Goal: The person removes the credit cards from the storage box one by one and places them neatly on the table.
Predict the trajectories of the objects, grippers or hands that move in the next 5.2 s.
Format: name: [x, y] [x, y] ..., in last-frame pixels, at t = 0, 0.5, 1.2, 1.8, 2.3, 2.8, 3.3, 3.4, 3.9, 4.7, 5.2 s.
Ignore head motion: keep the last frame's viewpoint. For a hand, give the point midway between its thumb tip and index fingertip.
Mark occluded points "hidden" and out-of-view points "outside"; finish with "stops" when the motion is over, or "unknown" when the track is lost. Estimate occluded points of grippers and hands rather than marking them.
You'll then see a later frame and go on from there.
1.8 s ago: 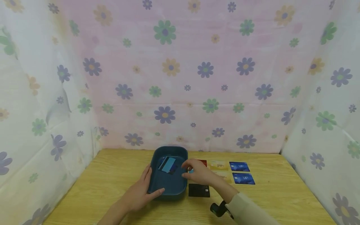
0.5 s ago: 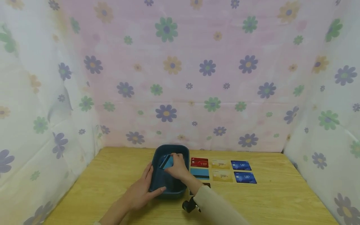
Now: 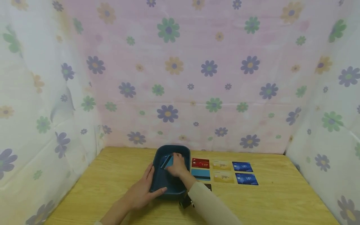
light blue card with black stripe: [168, 162] [168, 164] [168, 166] [167, 166] [166, 166] [166, 164] [169, 165] [171, 165] [177, 166] [193, 163] [202, 166]
right hand: [166, 160] [167, 161] [169, 161] [168, 159] [166, 160] [165, 158] [168, 158] [169, 159] [176, 159] [192, 160] [201, 163]

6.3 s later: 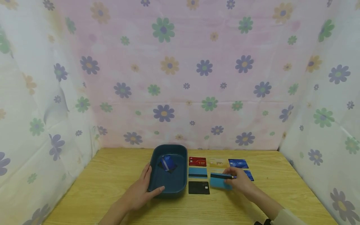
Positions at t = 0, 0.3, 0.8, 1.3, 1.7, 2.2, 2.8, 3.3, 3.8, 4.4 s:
light blue card with black stripe: [221, 181] [224, 186] [223, 187] stops
right hand: [220, 179] [221, 183] [219, 185] [219, 186] [218, 186] [219, 186] [219, 186] [209, 177] [192, 171] [178, 166]

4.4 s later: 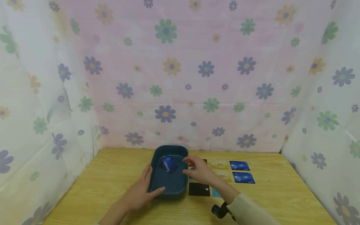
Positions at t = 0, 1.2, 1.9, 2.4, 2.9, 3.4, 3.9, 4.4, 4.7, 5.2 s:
dark blue card with silver stripe: [168, 164] [168, 162] [167, 162] [168, 161] [167, 160] [168, 160] [168, 159] [168, 157] [167, 156] [165, 155]
right hand: [179, 167] [165, 162] [166, 164] [167, 161] [166, 161] [166, 157] [166, 155] [166, 154] stops

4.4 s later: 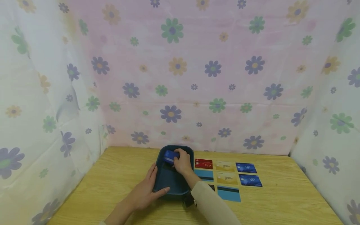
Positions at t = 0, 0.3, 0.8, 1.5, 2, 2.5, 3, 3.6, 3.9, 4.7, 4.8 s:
dark blue card with silver stripe: [173, 157] [171, 156] [170, 156] [175, 161] [178, 162] [181, 163] [187, 165] [198, 166] [204, 168] [229, 176] [233, 178]
right hand: [171, 154] [170, 153] [170, 152] [175, 157] [178, 158] [181, 160] [187, 161] [197, 163] [203, 164] [228, 173] [232, 174]

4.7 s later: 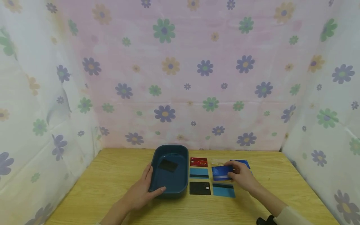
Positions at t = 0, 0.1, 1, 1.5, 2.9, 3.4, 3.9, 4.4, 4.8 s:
dark blue card with silver stripe: [223, 173] [227, 175] [249, 189] stops
right hand: [222, 170] [226, 171] [246, 185] [245, 187] [221, 173] [205, 171] [192, 171] [182, 169] [174, 170]

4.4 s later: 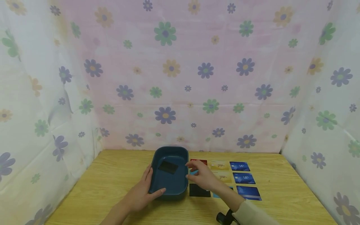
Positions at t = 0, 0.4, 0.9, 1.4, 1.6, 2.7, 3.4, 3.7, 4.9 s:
black card: [168, 167] [168, 167] [168, 167] [168, 166] [167, 166] [166, 165] [167, 165] [166, 159] [171, 164]
right hand: [182, 171] [175, 172] [165, 171] [165, 165] [166, 165] [165, 165] [163, 162] [162, 159] [169, 162]

